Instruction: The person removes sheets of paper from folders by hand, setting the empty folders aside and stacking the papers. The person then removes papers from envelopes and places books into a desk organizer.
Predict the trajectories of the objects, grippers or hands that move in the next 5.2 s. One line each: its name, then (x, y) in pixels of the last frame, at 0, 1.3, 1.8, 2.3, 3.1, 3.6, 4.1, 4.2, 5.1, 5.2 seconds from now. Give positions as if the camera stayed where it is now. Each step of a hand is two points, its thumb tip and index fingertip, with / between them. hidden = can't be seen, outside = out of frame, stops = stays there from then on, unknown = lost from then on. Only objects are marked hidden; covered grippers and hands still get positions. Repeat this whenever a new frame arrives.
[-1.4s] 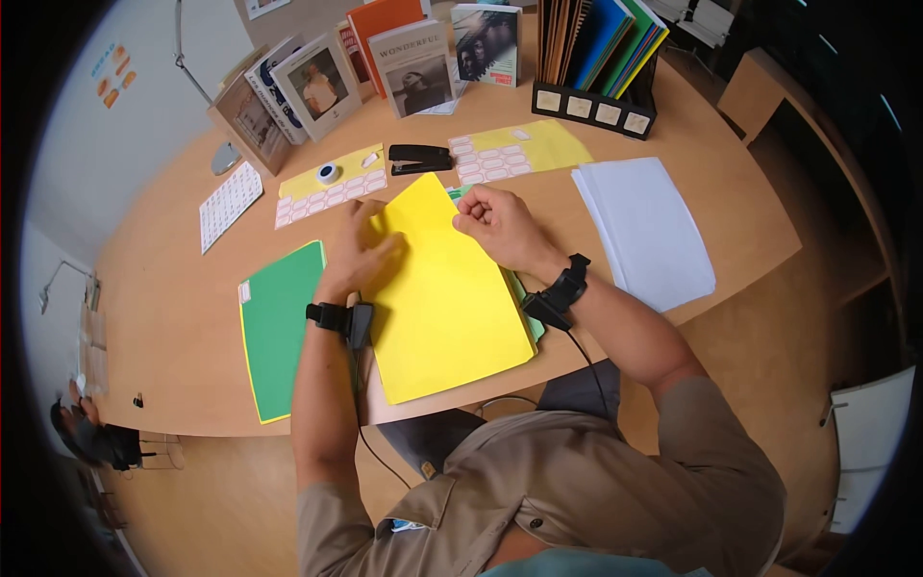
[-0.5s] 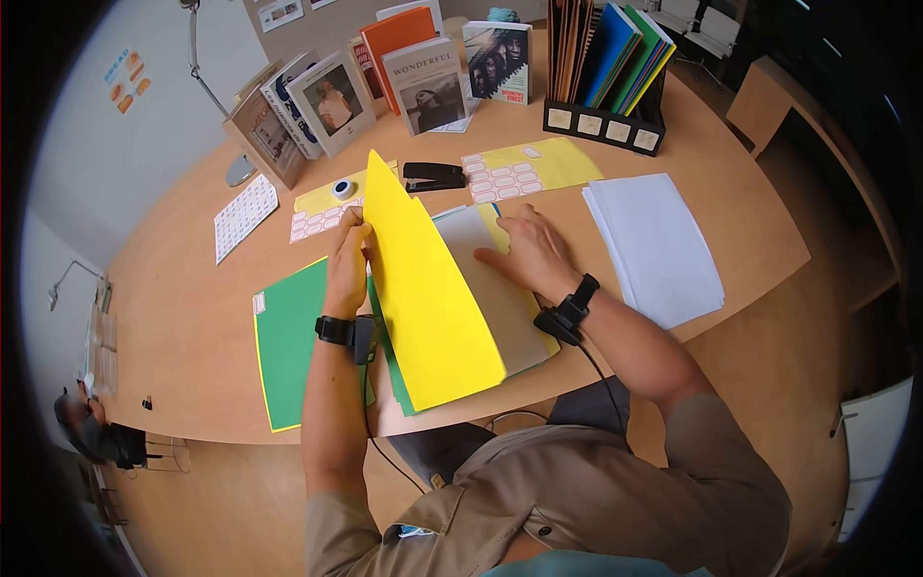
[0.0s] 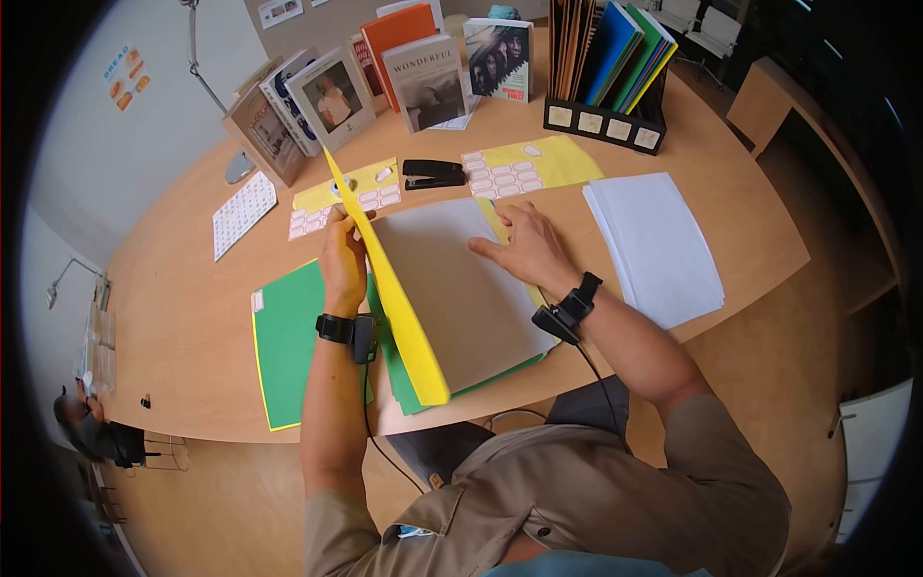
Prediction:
yellow file folder: (404, 310) (350, 261) (303, 341) (309, 346) (286, 344) stops
white paper sheet: (461, 296) (581, 217) (659, 246) stops
green file folder: (397, 378) (397, 378) (397, 378) (397, 378) (397, 378) (397, 378) (456, 307) (455, 307) (447, 292) (454, 293)
left hand: (345, 220)/(359, 204) (255, 227)/(267, 223) (252, 286)/(255, 290) (258, 293)/(262, 282) (429, 278)/(407, 224) (429, 282)/(402, 228) (425, 281)/(394, 228) (427, 280)/(391, 229) (372, 209)/(373, 214) (378, 210)/(379, 215)
right hand: (473, 247)/(498, 217) (632, 168)/(624, 164) (687, 205)/(681, 205) (684, 205)/(683, 206) (525, 225)/(525, 218) (488, 273)/(490, 248) (490, 273)/(491, 248) (489, 273)/(490, 249) (491, 270)/(491, 246) (494, 267)/(496, 239)

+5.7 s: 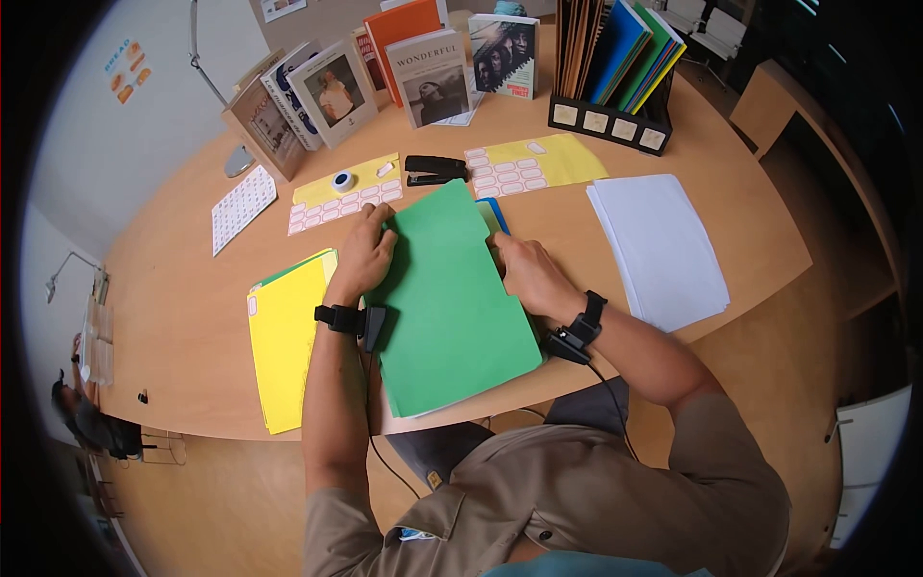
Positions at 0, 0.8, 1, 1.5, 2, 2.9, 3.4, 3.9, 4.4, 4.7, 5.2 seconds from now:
green file folder: (454, 303) (395, 271) (305, 276) (307, 338) (310, 339) (287, 339) stops
white paper sheet: hidden (496, 221) (603, 195) (655, 231) (659, 251) (650, 261) (651, 265) (665, 254) stops
green file folder: hidden (452, 309) (452, 309) (452, 309) (452, 309) (452, 309) (452, 309) (452, 309) (456, 306) (457, 299) (460, 288)
left hand: (387, 232)/(390, 219) (299, 213)/(305, 209) (216, 218)/(225, 219) (261, 277)/(264, 277) (267, 280)/(267, 273) (427, 273)/(407, 214) (430, 286)/(401, 226) (431, 280)/(403, 227) (392, 223)/(394, 219) (391, 218)/(394, 216) (390, 228)/(394, 209)
right hand: (499, 273)/(496, 261) (543, 205)/(544, 211) (654, 171)/(649, 175) (692, 210)/(684, 212) (693, 223)/(691, 227) (621, 202)/(624, 175) (616, 204)/(624, 184) (523, 227)/(522, 214) (486, 235)/(491, 238) (490, 225)/(476, 240) (500, 219)/(481, 229)

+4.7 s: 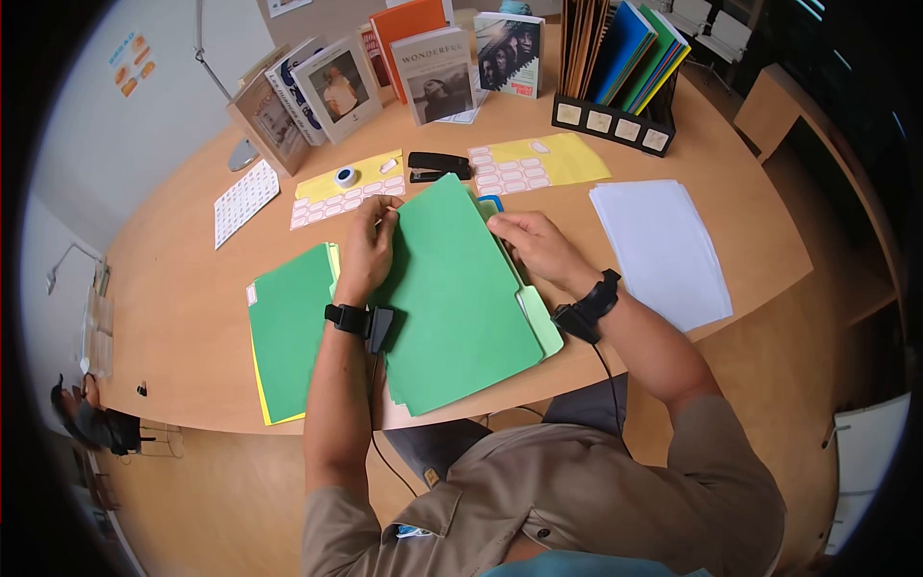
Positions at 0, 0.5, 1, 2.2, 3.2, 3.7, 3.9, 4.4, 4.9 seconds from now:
green file folder: (459, 296) (461, 284) (452, 290) (277, 315) (316, 330) (292, 338) stops
white paper sheet: hidden (528, 289) (525, 289) (637, 202) (664, 252) stops
white paper sheet: hidden hidden hidden hidden hidden hidden hidden (439, 210) (424, 183)
left hand: (394, 214)/(397, 212) (392, 224)/(397, 205) (383, 220)/(388, 210) (223, 248)/(228, 245) (272, 283)/(273, 264) (395, 251)/(384, 216) (431, 261)/(413, 211) (433, 254)/(403, 220) (389, 203)/(391, 205)
right hand: (493, 222)/(478, 237) (503, 217)/(483, 226) (491, 224)/(479, 231) (682, 172)/(679, 182) (694, 219)/(700, 226) (653, 194)/(664, 195) (538, 229)/(548, 229) (501, 247)/(507, 242) (503, 234)/(502, 236)

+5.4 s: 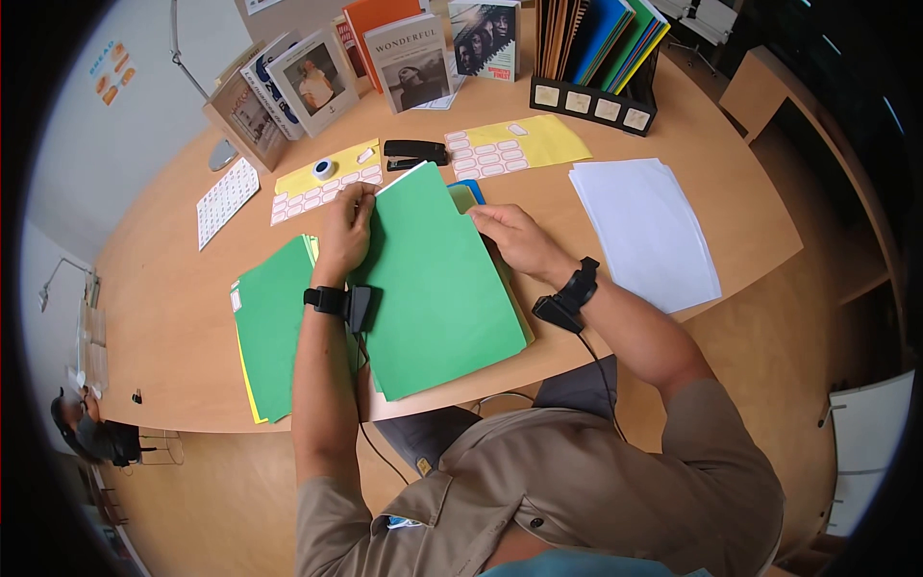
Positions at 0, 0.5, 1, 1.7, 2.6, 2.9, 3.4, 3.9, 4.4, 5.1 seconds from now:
green file folder: (440, 283) (430, 295) (422, 298) (436, 276) (276, 333) (291, 327) (296, 331) (303, 339) (270, 332) (270, 332)
white paper sheet: (404, 176) (449, 201) (481, 257) (474, 205) (630, 195) (647, 216) (651, 227) (659, 223) (652, 233) (659, 232)
left hand: (371, 196)/(372, 196) (384, 197)/(391, 193) (385, 211)/(379, 202) (354, 204)/(354, 200) (234, 264)/(240, 264) (251, 265)/(257, 262) (321, 277)/(282, 239) (332, 293)/(295, 243) (345, 244)/(317, 184) (419, 274)/(395, 208)
right hand: (471, 216)/(455, 233) (462, 228)/(453, 241) (476, 219)/(477, 227) (467, 228)/(464, 222) (667, 164)/(657, 159) (672, 191)/(665, 181) (673, 195)/(666, 187) (691, 193)/(684, 191) (675, 198)/(669, 195) (604, 180)/(604, 168)

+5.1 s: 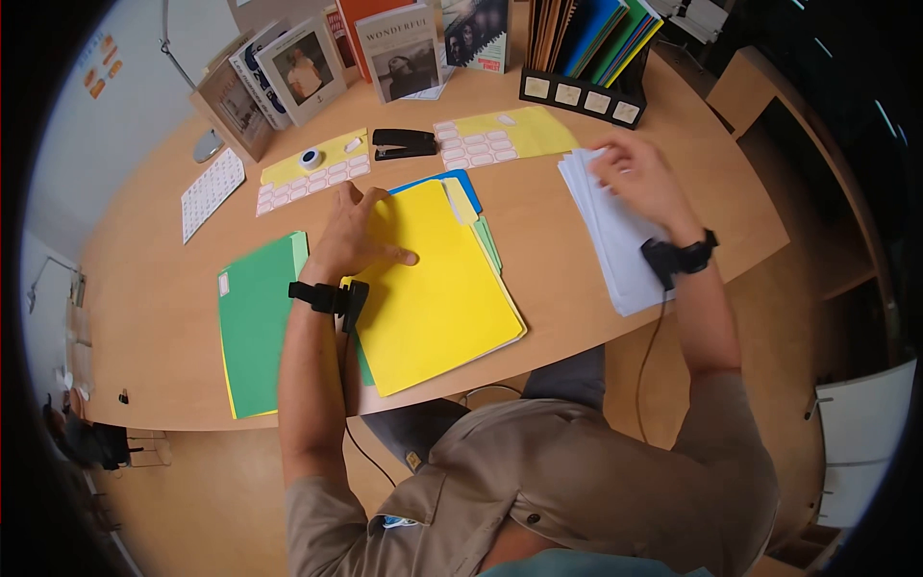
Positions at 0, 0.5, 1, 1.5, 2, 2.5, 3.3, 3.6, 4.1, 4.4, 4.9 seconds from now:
yellow file folder: (430, 287) (436, 279) (439, 271) (441, 271) (443, 272) (447, 276) (388, 281) (239, 301) (269, 322) (274, 323) (253, 324)
white paper sheet: hidden hidden (446, 175) (447, 175) (448, 174) (467, 165) (510, 186) (625, 157) (631, 202) (638, 200) (639, 205)
left hand: (408, 263)/(384, 196) (366, 204)/(364, 193) (366, 196)/(365, 190) (367, 196)/(367, 191) (369, 195)/(365, 190) (368, 201)/(366, 192) (300, 182)/(304, 174) (184, 217)/(190, 221) (239, 265)/(245, 252) (244, 271)/(248, 247) (277, 242)/(270, 201)
right hand: (595, 169)/(595, 158) (468, 211)/(470, 207) (470, 215)/(466, 204) (475, 223)/(471, 192) (468, 220)/(468, 186) (478, 198)/(476, 194) (555, 141)/(551, 140) (669, 123)/(659, 130) (662, 173)/(654, 170) (665, 173)/(658, 172) (661, 182)/(657, 181)

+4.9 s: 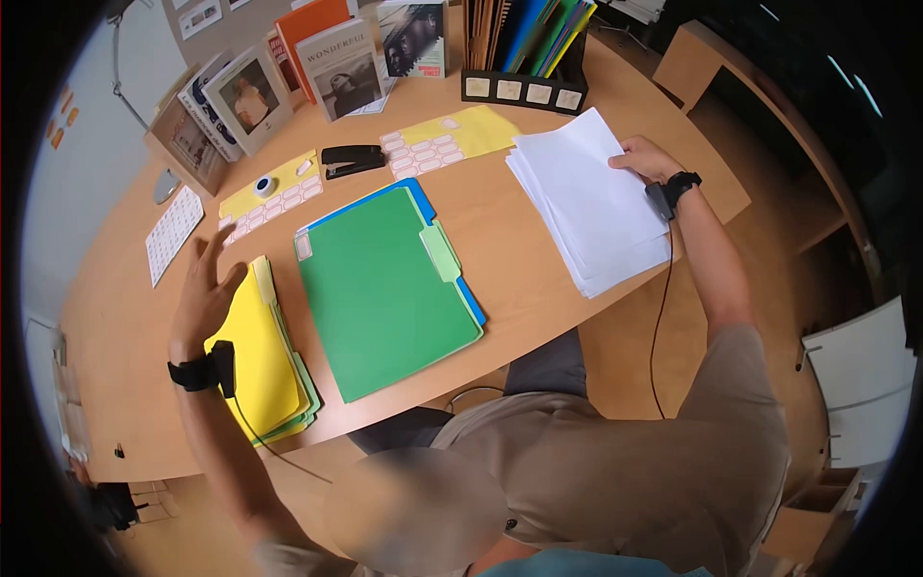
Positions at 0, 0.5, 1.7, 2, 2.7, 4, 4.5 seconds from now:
white paper sheet: (591, 188) (598, 207) stops
left hand: (240, 272)/(228, 232) (358, 276)/(337, 210) (318, 219)/(316, 208) (297, 217)/(302, 209) (309, 226)/(312, 218) (302, 218)/(306, 214) (308, 215)/(311, 212)
right hand: (611, 162)/(607, 162) (604, 166)/(619, 146) (449, 205)/(439, 188) (419, 223)/(412, 201) (413, 232)/(401, 195) (408, 248)/(400, 211) (410, 250)/(400, 210)

